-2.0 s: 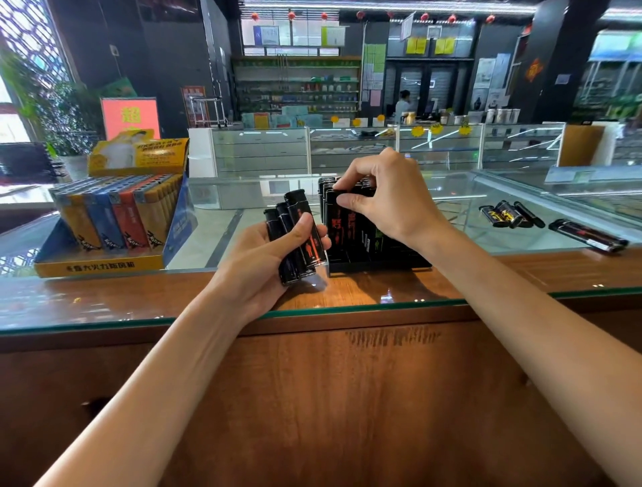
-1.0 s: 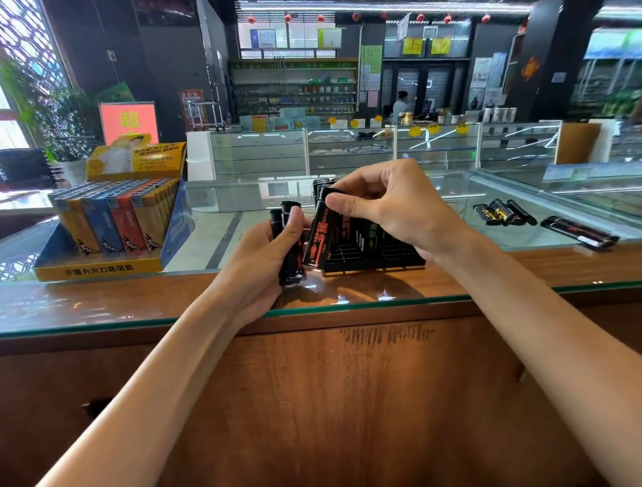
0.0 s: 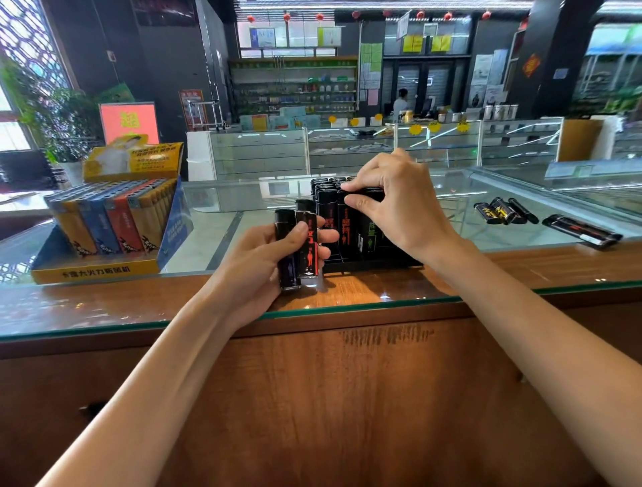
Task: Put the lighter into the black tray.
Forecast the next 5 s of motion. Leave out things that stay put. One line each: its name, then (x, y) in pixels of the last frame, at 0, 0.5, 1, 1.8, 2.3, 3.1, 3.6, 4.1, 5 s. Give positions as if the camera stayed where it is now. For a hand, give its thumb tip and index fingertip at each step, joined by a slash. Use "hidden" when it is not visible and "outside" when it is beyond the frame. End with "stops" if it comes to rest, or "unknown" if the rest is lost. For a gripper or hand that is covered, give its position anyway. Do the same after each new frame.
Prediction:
black lighter with red lettering: (308, 241) (315, 243) (322, 238) (331, 229) hidden hidden (328, 225) stops
black lighter with purple lettering: (287, 251) (292, 249) (294, 248) (275, 240) (303, 239) (369, 247) (432, 198) (406, 221) (407, 217)
left hand: (306, 228)/(324, 225) (311, 229)/(332, 227) (313, 226)/(332, 223) (272, 214)/(303, 214) (300, 219)/(334, 214) (369, 215)/(409, 231) (381, 283)/(386, 276) (383, 296)/(387, 281) (473, 272)/(472, 265)
right hand: (344, 197)/(345, 180) (342, 186)/(338, 183) (322, 210)/(325, 202) (324, 205)/(325, 188) (330, 182)/(325, 181) (378, 210)/(364, 205) (444, 176)/(435, 170) (405, 197)/(398, 183) (533, 192)/(531, 185)

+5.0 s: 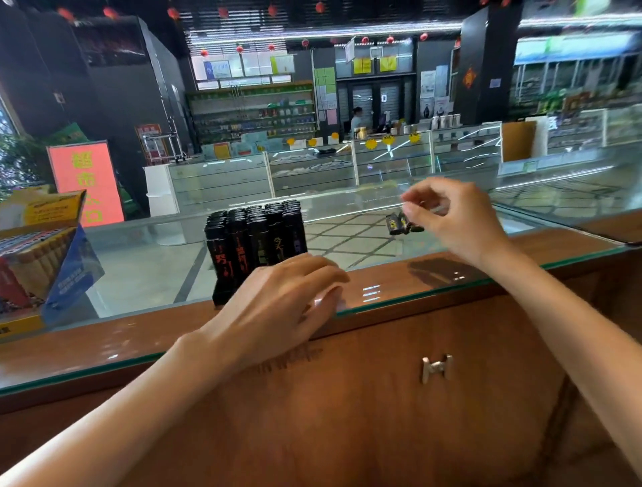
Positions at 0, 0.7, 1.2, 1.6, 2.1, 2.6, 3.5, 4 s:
black lighter with gold lettering: hidden hidden (410, 215) (422, 220) (371, 261) (250, 290) (281, 235) (278, 249)
black lighter with orange-red lettering: hidden hidden (407, 216) (419, 216) (352, 256) (229, 284) (179, 278) (199, 272)
black lighter with orange-red lettering: hidden hidden (405, 217) (417, 205) (334, 237) (209, 269) (158, 269) (183, 270)
black lighter with gold lettering: hidden hidden hidden (411, 213) hidden hidden hidden (170, 273)
left hand: (338, 289)/(345, 281) (438, 206)/(400, 212) (412, 221)/(402, 215) (429, 223)/(422, 218) (374, 250)/(381, 251) (259, 282)/(260, 262) (173, 243)/(198, 258) (194, 262)/(223, 259)
right hand: (402, 206)/(400, 200) (520, 226)/(520, 225) (524, 224)/(520, 222) (521, 230)/(520, 229) (424, 217)/(415, 213) (248, 264)/(251, 258) (286, 216)/(285, 200) (278, 226)/(274, 208)

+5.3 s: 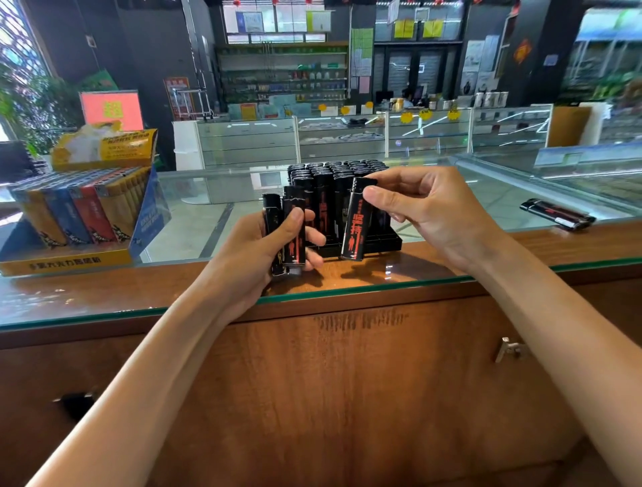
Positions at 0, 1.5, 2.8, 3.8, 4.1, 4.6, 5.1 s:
black lighter with orange-red lettering: (357, 218) (322, 209) hidden hidden hidden hidden hidden
black lighter with orange-red lettering: (294, 231) (296, 228) (325, 215) stops
black lighter with gold lettering: (274, 233) (270, 234) (243, 235) (330, 229) (384, 187) (372, 206) (367, 211)
left hand: (300, 211)/(317, 218) (287, 213)/(313, 211) (248, 212)/(254, 215) (325, 207)/(357, 212) (351, 235)/(363, 235) (365, 292)/(370, 263) (358, 286)/(363, 269)
right hand: (365, 195)/(361, 186) (318, 171)/(312, 174) (324, 187)/(324, 173) (348, 180)/(320, 187) (397, 147)/(390, 151) (373, 179)/(371, 166) (365, 184)/(364, 172)

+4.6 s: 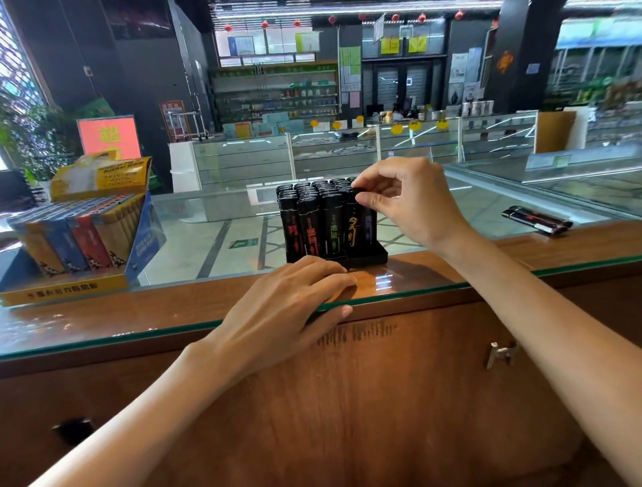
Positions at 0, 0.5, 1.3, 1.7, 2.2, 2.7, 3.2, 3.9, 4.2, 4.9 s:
black lighter with red stripe: (541, 219) (541, 219) (541, 219) (541, 219) (523, 210) (506, 210) (346, 253) (348, 230) (304, 222) (292, 225)
black lighter with red stripe: (532, 222) (532, 222) (532, 222) (532, 222) (511, 216) (489, 212) (323, 249) (238, 250) stops
left hand: (351, 305)/(356, 277) (344, 300)/(349, 282) (468, 236)/(464, 230) (581, 191)/(520, 220) (535, 211)/(517, 215) (522, 209)/(510, 225) (365, 258)/(359, 261) (247, 225)/(259, 240) (248, 228)/(259, 240) (251, 230)/(263, 242)
right hand: (355, 196)/(353, 184) (349, 202)/(347, 190) (574, 198)/(567, 191) (605, 218)/(600, 219) (611, 215)/(598, 215) (590, 213)/(575, 204) (347, 226)/(345, 220) (349, 206)/(344, 202) (306, 198)/(306, 187) (289, 202)/(286, 183)

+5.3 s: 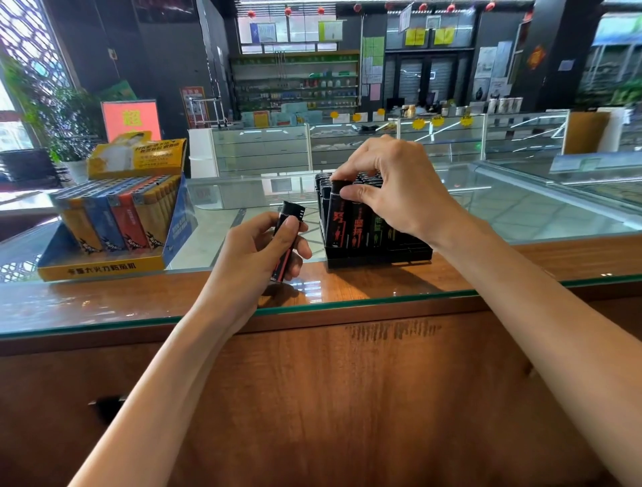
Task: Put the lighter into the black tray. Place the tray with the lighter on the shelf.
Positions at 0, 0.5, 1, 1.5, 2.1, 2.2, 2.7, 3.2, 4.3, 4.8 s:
black lighter with red stripe: (287, 242) (292, 244) (300, 239) (323, 217) (339, 222) (337, 227) (337, 229) (337, 229) (337, 229) hidden
left hand: (298, 218)/(311, 232) (300, 226)/(319, 230) (297, 234)/(319, 231) (307, 230)/(331, 237) (326, 288)/(322, 278) (326, 288)/(322, 278) (326, 286)/(323, 281) (324, 293)/(322, 284) outside/(625, 421) outside
right hand: (337, 192)/(330, 168) (334, 205)/(331, 181) (330, 212)/(306, 180) (327, 190)/(326, 178) (330, 192)/(339, 178) (328, 200)/(335, 185) (353, 199)/(358, 168) (614, 323)/(594, 305) outside unknown

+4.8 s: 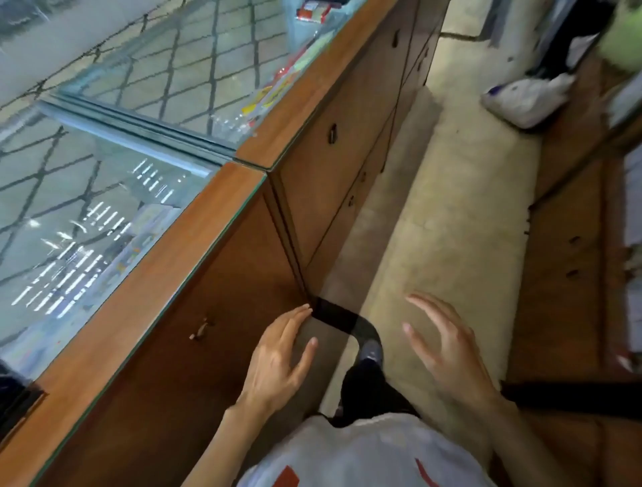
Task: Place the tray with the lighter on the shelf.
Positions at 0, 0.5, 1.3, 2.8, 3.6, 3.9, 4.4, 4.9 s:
white and red lighter: hidden hidden hidden (312, 18) outside outside outside outside
bunch of red and white lighters: hidden hidden hidden (303, 19) outside outside outside outside
left hand: (315, 335)/(312, 310) (417, 222)/(404, 209) (407, 24)/(396, 24) (318, 12)/(294, 31) outside outside outside outside
right hand: (403, 327)/(404, 298) (508, 229)/(503, 213) (445, 21)/(437, 13) outside outside outside outside outside

